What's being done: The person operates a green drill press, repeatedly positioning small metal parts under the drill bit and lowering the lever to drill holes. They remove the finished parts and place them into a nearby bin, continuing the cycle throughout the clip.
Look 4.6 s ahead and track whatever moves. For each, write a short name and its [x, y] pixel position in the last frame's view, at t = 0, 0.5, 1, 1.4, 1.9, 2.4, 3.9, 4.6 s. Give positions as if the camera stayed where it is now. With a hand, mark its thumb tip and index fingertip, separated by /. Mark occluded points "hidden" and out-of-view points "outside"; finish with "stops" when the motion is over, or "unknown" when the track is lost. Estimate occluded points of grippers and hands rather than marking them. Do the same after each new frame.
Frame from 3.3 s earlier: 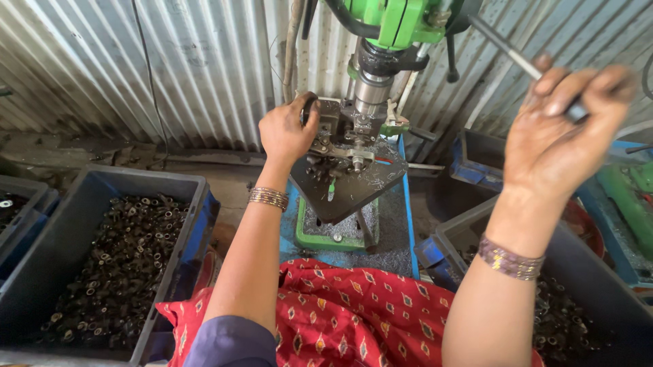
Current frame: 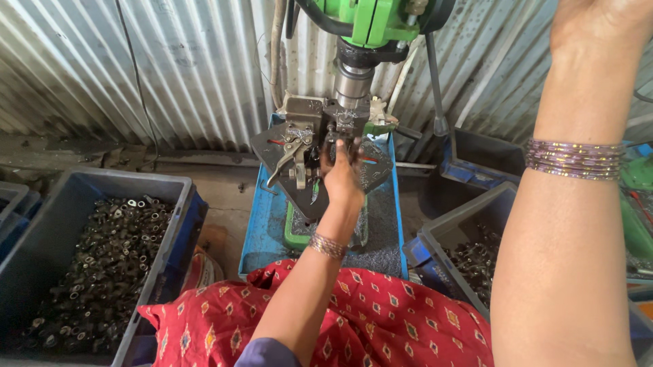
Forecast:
drill press feed lever: hidden hidden hidden [507, 4] [505, 7] [505, 11] [498, 19] [494, 22]
metal toggle clamp: [294, 158] [294, 158] [315, 150] stops
left hand: [338, 145]/[332, 139] [365, 168]/[356, 151] [304, 103]/[292, 96] [304, 102]/[289, 94] stops

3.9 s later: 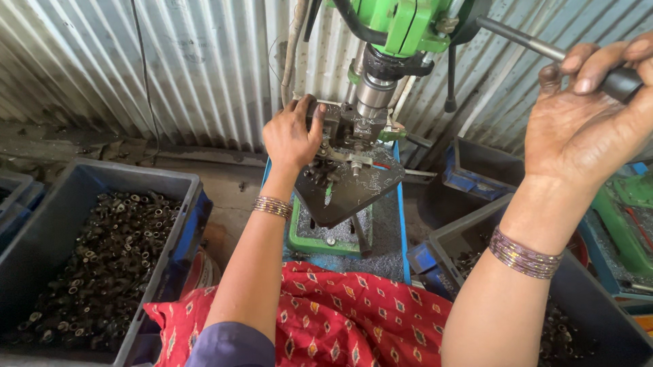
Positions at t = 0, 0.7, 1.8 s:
right hand: [635, 66]/[605, 81] [635, 75]/[607, 88] [626, 86]/[601, 97]

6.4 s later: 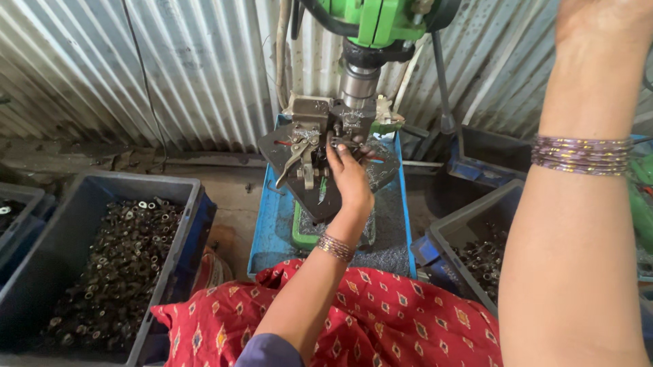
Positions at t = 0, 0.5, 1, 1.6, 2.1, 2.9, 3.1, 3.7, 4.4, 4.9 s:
drill press feed lever: hidden hidden hidden outside [506, 2] [500, 15] [505, 15] [512, 18] [509, 20] [508, 26]
metal toggle clamp: [301, 156] [301, 156] [310, 147] [314, 145] [314, 148] stops
left hand: [341, 146]/[332, 133] [342, 139]/[345, 134] [302, 137]/[293, 119] [302, 94]/[297, 92] [297, 95]/[293, 93] stops

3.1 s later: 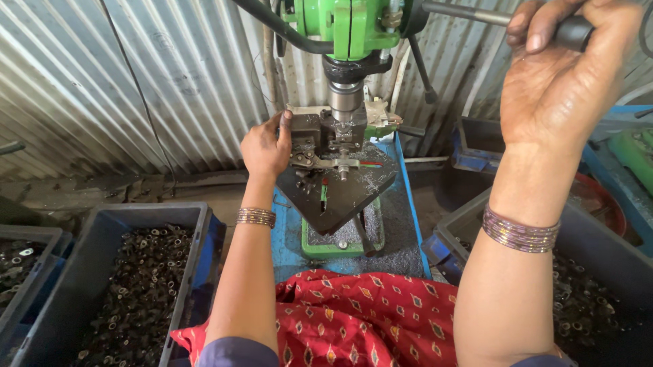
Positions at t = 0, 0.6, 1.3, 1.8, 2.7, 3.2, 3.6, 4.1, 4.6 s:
drill press feed lever: [480, 14] [486, 17] [484, 19] [484, 25] [480, 45] [471, 51] [466, 50] outside outside
left hand: [288, 113]/[285, 112] [288, 111]/[286, 111] [289, 111]/[286, 111] [290, 111]/[287, 112] [292, 116]/[289, 116] [289, 116]/[287, 118] [281, 117]/[275, 113] [274, 119]/[276, 133] [263, 139]/[273, 140]
right hand: [611, 14]/[567, 34] [607, 21]/[572, 38] [597, 28]/[569, 44] [594, 38]/[566, 56] [581, 64]/[558, 78] [563, 75]/[544, 85] [568, 57]/[549, 67] outside outside

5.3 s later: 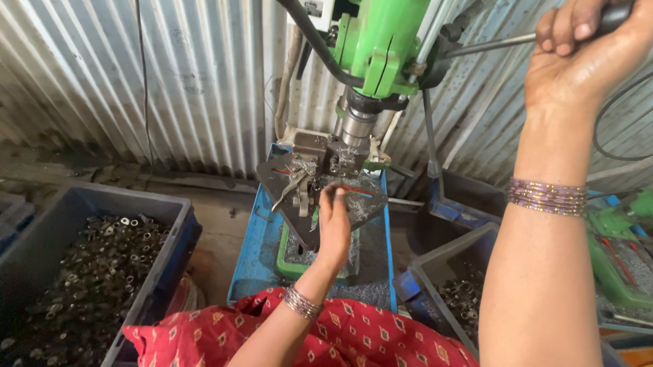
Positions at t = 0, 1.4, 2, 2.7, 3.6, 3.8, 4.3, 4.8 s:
drill press feed lever: [500, 43] [493, 42] [491, 44] [490, 45] [493, 44] [494, 47] [498, 68] [495, 79]
metal toggle clamp: [298, 186] [298, 186] [298, 186] [298, 186] [289, 191] [315, 181] stops
small dark metal part: hidden hidden [323, 204] [351, 193] [347, 172] stops
left hand: [339, 190]/[344, 182] [369, 219]/[344, 191] [342, 218]/[325, 198] [343, 185]/[349, 184] [330, 179]/[322, 164] [298, 143]/[281, 127] [311, 138]/[299, 127] [308, 136]/[299, 127]
right hand: outside/[598, 34] [640, 3]/[587, 42] [637, 5]/[582, 48] [637, 11]/[583, 47] [642, 19]/[587, 52] [644, 23]/[588, 55] [633, 65]/[574, 95] [619, 91]/[561, 118]

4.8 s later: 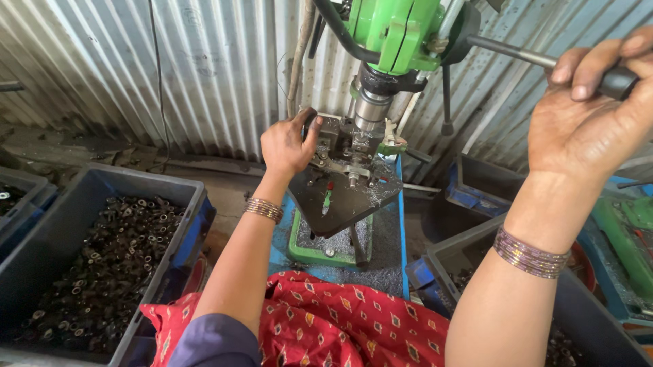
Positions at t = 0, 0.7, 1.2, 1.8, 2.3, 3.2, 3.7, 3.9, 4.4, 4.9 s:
drill press feed lever: [523, 55] [521, 58] [520, 61] [518, 61] [520, 63] [517, 66] [517, 68] [517, 68] [514, 72] [495, 89]
right hand: outside/[599, 98] outside/[595, 103] [651, 82]/[595, 108] [644, 85]/[594, 109] [640, 92]/[597, 113] [627, 102]/[595, 121] [623, 106]/[594, 123] [621, 108]/[596, 125] [616, 114]/[596, 128] [571, 139]/[559, 150]

